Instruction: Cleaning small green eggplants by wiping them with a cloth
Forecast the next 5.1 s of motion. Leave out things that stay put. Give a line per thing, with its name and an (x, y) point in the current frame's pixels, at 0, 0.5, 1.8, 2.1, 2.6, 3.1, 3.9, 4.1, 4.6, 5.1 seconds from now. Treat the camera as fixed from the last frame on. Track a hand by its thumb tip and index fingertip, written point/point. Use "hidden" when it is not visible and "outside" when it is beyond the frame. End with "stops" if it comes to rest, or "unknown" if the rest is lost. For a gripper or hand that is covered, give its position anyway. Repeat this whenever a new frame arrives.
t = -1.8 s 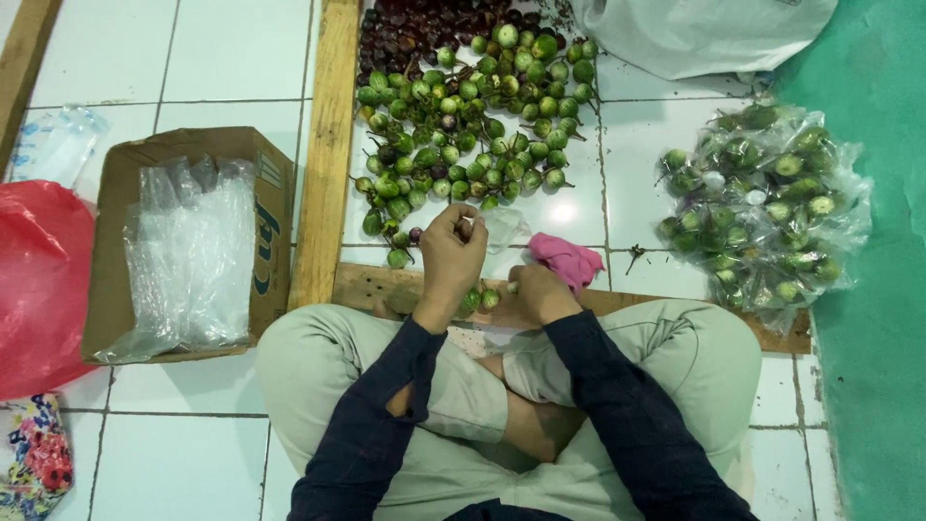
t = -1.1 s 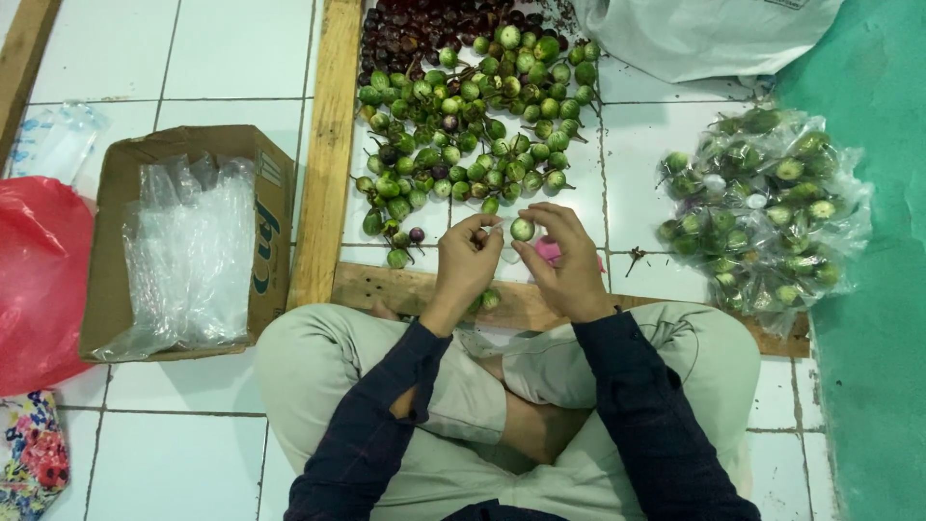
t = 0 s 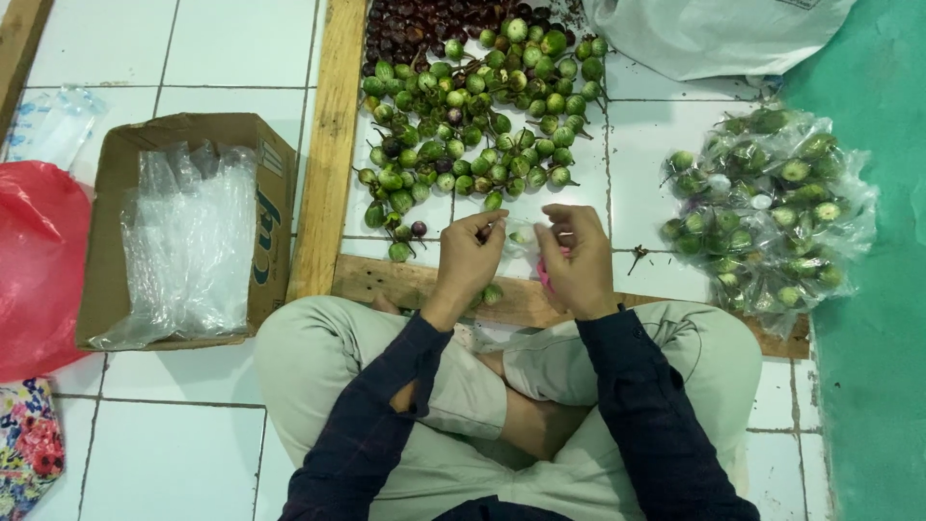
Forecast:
small green eggplant: (492, 294) (492, 296) hidden (502, 242) hidden hidden hidden hidden hidden hidden
small green eggplant: (475, 300) (475, 300) (475, 300) (475, 300) (472, 299) (486, 292) (520, 237) stops
left hand: (500, 227)/(506, 218) (496, 225)/(504, 215) (507, 226)/(512, 222) (491, 220)/(494, 213) (490, 221)/(494, 214) (485, 215)/(488, 211) (503, 224)/(511, 222) (501, 226)/(507, 220) (504, 226)/(509, 221) (508, 235)/(509, 229)
right hand: (542, 226)/(544, 208) (493, 310)/(487, 291) (512, 246)/(514, 237) (517, 234)/(517, 228) (478, 310)/(478, 290) (482, 306)/(476, 282) (509, 247)/(525, 226) (507, 240)/(520, 222) (528, 236)/(527, 232) (531, 235)/(529, 222)

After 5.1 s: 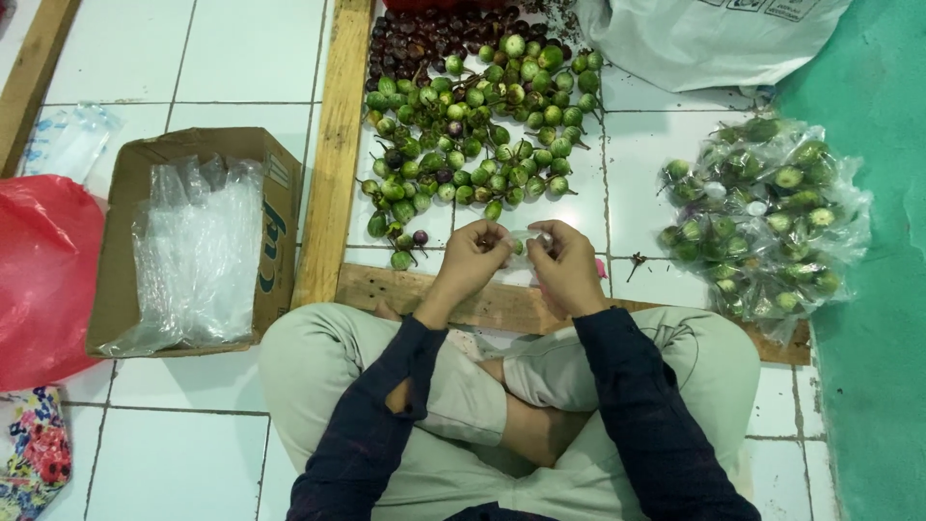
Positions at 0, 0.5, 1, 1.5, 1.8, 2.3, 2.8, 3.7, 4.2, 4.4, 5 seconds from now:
small clear plastic bag: (521, 247) (522, 252) (520, 252) (516, 258) (519, 259) (527, 260) (526, 251) (520, 271) (565, 227) (518, 308) (521, 248)
left hand: (510, 244)/(511, 238) (508, 248)/(512, 241) (500, 248)/(511, 233) (493, 243)/(503, 224) (504, 248)/(513, 227) (502, 243)/(512, 228) (524, 238)/(525, 227) (523, 283)/(524, 285) (532, 245)/(542, 225) (534, 271)/(542, 269) (509, 232)/(511, 218)
right hand: (533, 243)/(530, 231) (538, 247)/(530, 237) (548, 243)/(538, 235) (534, 264)/(523, 248) (536, 280)/(524, 260) (581, 236)/(571, 213) (529, 256)/(522, 237) (539, 278)/(530, 274) (534, 267)/(517, 286) (523, 270)/(523, 277) (514, 259)/(519, 208)

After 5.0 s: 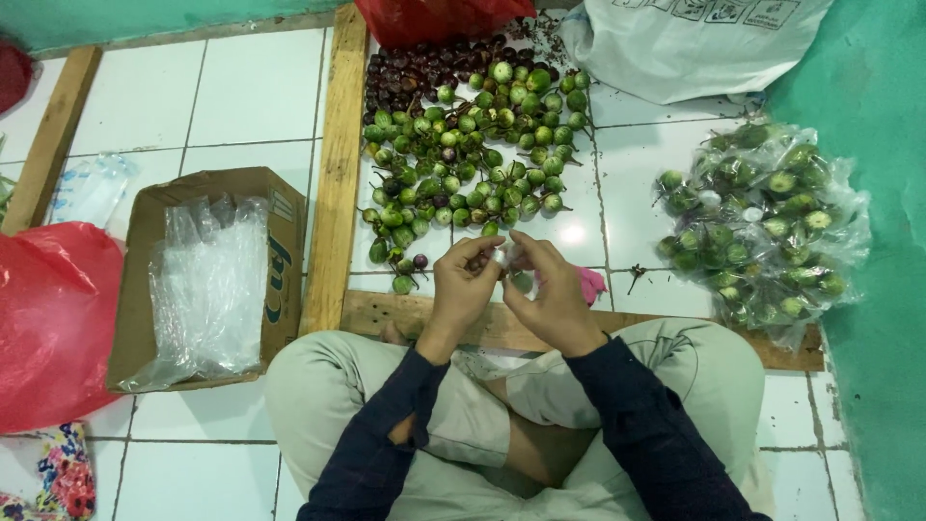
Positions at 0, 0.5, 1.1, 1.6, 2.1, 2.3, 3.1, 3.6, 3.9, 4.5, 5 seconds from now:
pink cloth: (587, 284) (587, 284) (587, 284) (587, 284) (587, 284) (587, 284) (552, 289) (516, 298) (522, 330) (529, 345) (532, 278)
small clear plastic bag: (515, 269) (518, 264) (503, 290) (617, 219) (662, 210) stops
left hand: (501, 254)/(503, 241) (519, 260)/(520, 250) (503, 254)/(506, 262) (602, 221)/(592, 208) (665, 221)/(642, 202) (669, 226)/(650, 206) (538, 283)/(528, 268) (501, 261)/(496, 265) (499, 262)/(480, 258) (500, 272)/(494, 259) (421, 265)/(419, 276)
right hand: (508, 281)/(509, 231) (525, 265)/(531, 232) (505, 280)/(509, 259) (656, 201)/(670, 192) (693, 207)/(713, 205) (706, 203)/(722, 202) (538, 283)/(553, 279) (509, 276)/(524, 277) (508, 297)/(524, 299) (510, 287)/(518, 286) (555, 253)/(546, 257)

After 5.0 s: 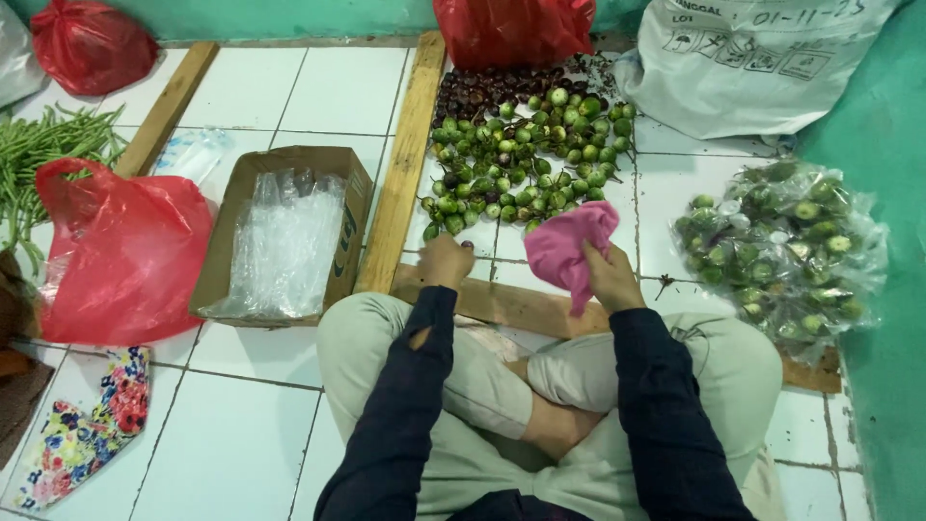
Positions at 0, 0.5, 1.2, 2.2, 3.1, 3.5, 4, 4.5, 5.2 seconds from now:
pink cloth: (567, 246) (566, 238) (578, 178) (577, 198) (583, 180) (593, 171) (580, 180) (591, 172) (561, 187)
small green eggplant: hidden hidden (553, 204) (559, 200) (553, 202) (563, 200) (550, 207) (544, 201) (527, 215)
left hand: (462, 244)/(458, 254) (468, 246)/(459, 246) (559, 221)/(549, 195) (564, 220)/(557, 188) (561, 225)/(555, 192) (563, 222)/(557, 192) (564, 228)/(557, 202) (532, 210)/(532, 199) (516, 217)/(527, 214)
right hand: (587, 241)/(577, 246) (578, 237)/(568, 235) (590, 169)/(549, 174) (566, 202)/(549, 207) (557, 199)/(553, 209) (587, 185)/(561, 194) (557, 206)/(553, 216) (593, 192)/(578, 196) (540, 229)/(548, 198)

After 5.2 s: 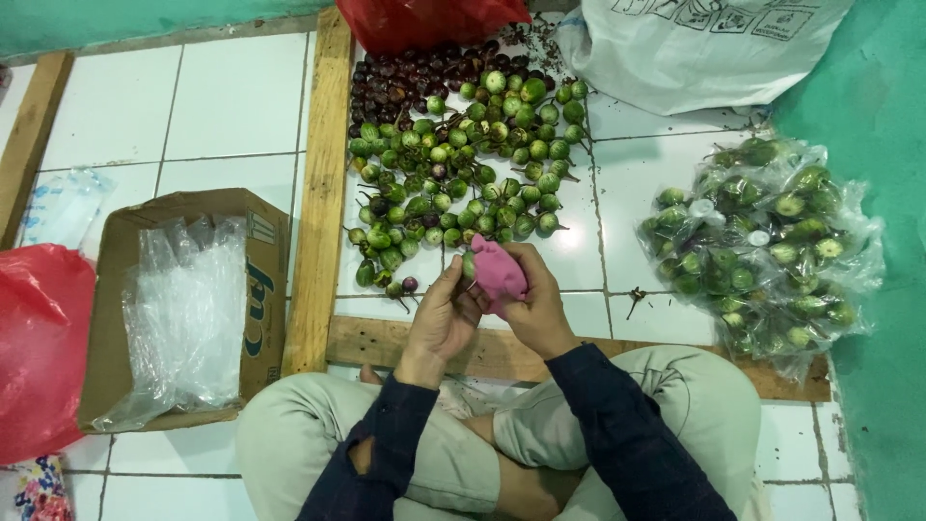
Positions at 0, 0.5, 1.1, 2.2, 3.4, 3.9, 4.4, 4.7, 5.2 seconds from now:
pink cloth: (498, 272) (510, 263) (538, 253) (522, 271) (520, 271) (513, 273) (522, 269) (509, 276) (511, 273)
small green eggplant: (470, 266) (484, 278) (492, 265) (495, 267) (495, 267) (485, 262) (497, 270) (480, 266) (483, 264)
left hand: (460, 265)/(471, 260) (503, 295)/(473, 237) (502, 277)/(489, 250) (497, 276)/(498, 245) (505, 283)/(496, 248) (495, 276)/(481, 242) (505, 287)/(498, 246) (488, 277)/(478, 243) (491, 280)/(488, 245)
right hand: (486, 291)/(490, 256) (497, 279)/(501, 241) (545, 229)/(528, 229) (516, 259)/(503, 283) (520, 262)/(503, 278) (506, 262)/(488, 277) (511, 260)/(504, 279) (496, 271)/(490, 284) (491, 265)/(481, 273)

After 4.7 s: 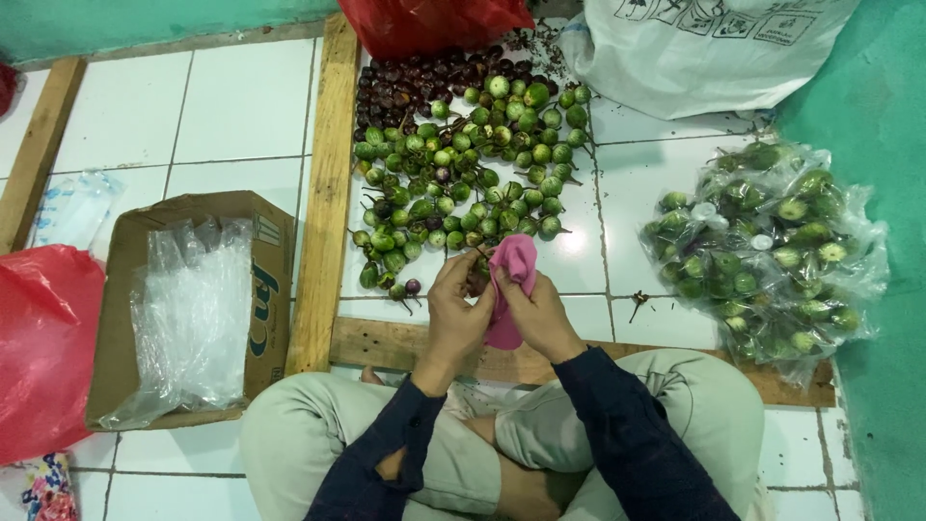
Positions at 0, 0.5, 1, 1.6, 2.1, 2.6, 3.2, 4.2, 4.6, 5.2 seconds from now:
pink cloth: (512, 279) (514, 276) (526, 276) (499, 299) (520, 266) (546, 256) (527, 273) stops
small green eggplant: (483, 269) (486, 268) (509, 269) (489, 257) (488, 270) (497, 277) (506, 278) (500, 270) stops
left hand: (491, 280)/(481, 246) (494, 283)/(492, 249) (524, 285)/(515, 244) (488, 268)/(492, 252) (502, 286)/(491, 260) (508, 290)/(497, 266) (513, 293)/(512, 259) (510, 282)/(498, 255) (506, 283)/(502, 259) (510, 286)/(499, 246)
right hand: (499, 275)/(493, 288) (494, 269)/(485, 277) (526, 247)/(500, 257) (488, 268)/(468, 275) (502, 251)/(493, 249) (544, 236)/(535, 242) (524, 253)/(502, 260) (512, 274)/(503, 277) (525, 278)/(517, 286) (518, 263)/(514, 282)

